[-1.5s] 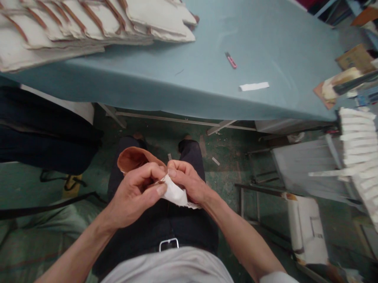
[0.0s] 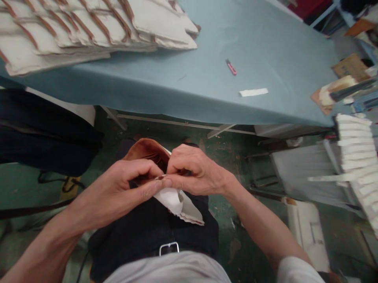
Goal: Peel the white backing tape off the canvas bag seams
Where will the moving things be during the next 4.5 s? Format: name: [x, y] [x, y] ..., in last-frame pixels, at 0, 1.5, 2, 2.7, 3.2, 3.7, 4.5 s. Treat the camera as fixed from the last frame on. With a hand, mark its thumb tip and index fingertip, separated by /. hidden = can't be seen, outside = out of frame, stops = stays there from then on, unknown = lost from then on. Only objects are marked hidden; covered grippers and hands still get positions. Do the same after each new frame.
white canvas bag with brown lining: [165, 182] [168, 182] [154, 168] [155, 168] [154, 168] [156, 172] [164, 176]
left hand: [166, 183]/[158, 192] [174, 173]/[157, 190] [165, 159]/[156, 178] [169, 169]/[157, 182] [166, 172]/[164, 176] [169, 173]/[169, 175] [172, 179]/[167, 190]
right hand: [156, 185]/[178, 183] [171, 159]/[171, 164] [169, 166]/[184, 181] [173, 165]/[185, 179] [170, 169]/[182, 180] [178, 175]/[190, 184] [148, 155]/[147, 165]

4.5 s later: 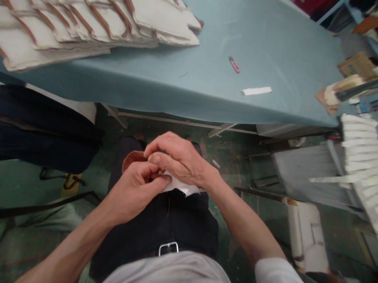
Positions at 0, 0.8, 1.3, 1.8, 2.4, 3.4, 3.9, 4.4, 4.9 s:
white canvas bag with brown lining: [164, 176] [171, 183] [177, 183] [175, 171] [172, 178] [177, 180] [174, 179] [183, 174] [180, 182]
left hand: [172, 179]/[167, 190] [180, 187]/[155, 195] [184, 183]/[166, 192] [171, 164]/[168, 164] [157, 164]/[170, 163] [169, 162]/[163, 183] [168, 175]/[157, 184] [189, 181]/[168, 187] [173, 189]/[158, 203]
right hand: [148, 154]/[147, 165] [158, 196]/[160, 180] [187, 167]/[165, 169] [159, 180]/[192, 160] [185, 123]/[180, 170] [184, 174]/[189, 182] [185, 177]/[181, 183] [183, 180]/[188, 186] [185, 192]/[189, 195]

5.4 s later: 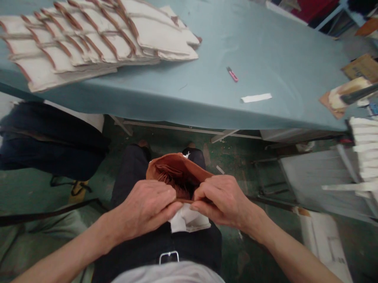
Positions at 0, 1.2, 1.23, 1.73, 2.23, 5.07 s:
white canvas bag with brown lining: [180, 193] [169, 165] [167, 164] [169, 152] [166, 142] hidden
left hand: [179, 201]/[163, 216] [202, 178]/[182, 199] [200, 172]/[181, 193] [104, 45]/[141, 131] [99, 58]/[134, 129] unknown
right hand: [190, 206]/[198, 205] [215, 190]/[199, 159] [205, 196]/[196, 165] [196, 134]/[195, 147] [196, 109]/[189, 122] unknown

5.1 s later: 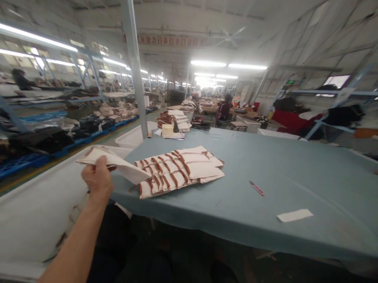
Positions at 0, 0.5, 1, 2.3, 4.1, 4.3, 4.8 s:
white canvas bag with brown lining: hidden [157, 258] [235, 282] outside outside outside outside

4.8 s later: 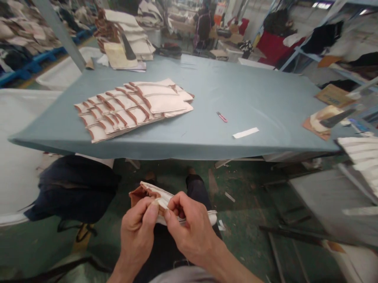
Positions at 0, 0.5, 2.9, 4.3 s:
white canvas bag with brown lining: [165, 206] [162, 208] [185, 182] [169, 203]
white tape strip: [246, 133] [246, 133] [231, 130] [179, 178]
left hand: [154, 204]/[159, 219] [159, 201]/[159, 224] [190, 168]/[183, 167] [162, 173]/[168, 178]
right hand: [168, 211]/[171, 217] [180, 227]/[177, 220] [222, 131]/[219, 137] [205, 188]/[201, 196]

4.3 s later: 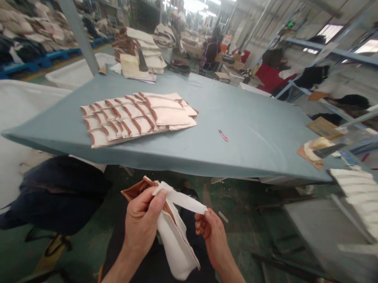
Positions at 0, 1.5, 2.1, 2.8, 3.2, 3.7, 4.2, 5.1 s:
white canvas bag with brown lining: [168, 228] [179, 223] [175, 223] [168, 216] [176, 243] [176, 252] [173, 250] [168, 248]
white tape strip: [182, 200] [216, 217] [217, 221] [203, 216] [209, 238] hidden hidden hidden
left hand: [164, 192]/[169, 198] [190, 201]/[183, 196] [185, 202]/[178, 200] [179, 198]/[179, 196] [177, 208]/[176, 214] [179, 225]/[174, 236] [170, 219]/[169, 219] [167, 224]/[166, 239]
right hand: [205, 210]/[199, 218] [191, 198]/[190, 204] [192, 200]/[187, 202] [182, 212]/[182, 211] [185, 210]/[182, 202] [176, 220]/[176, 227] [179, 213]/[178, 219] [174, 223]/[172, 230]

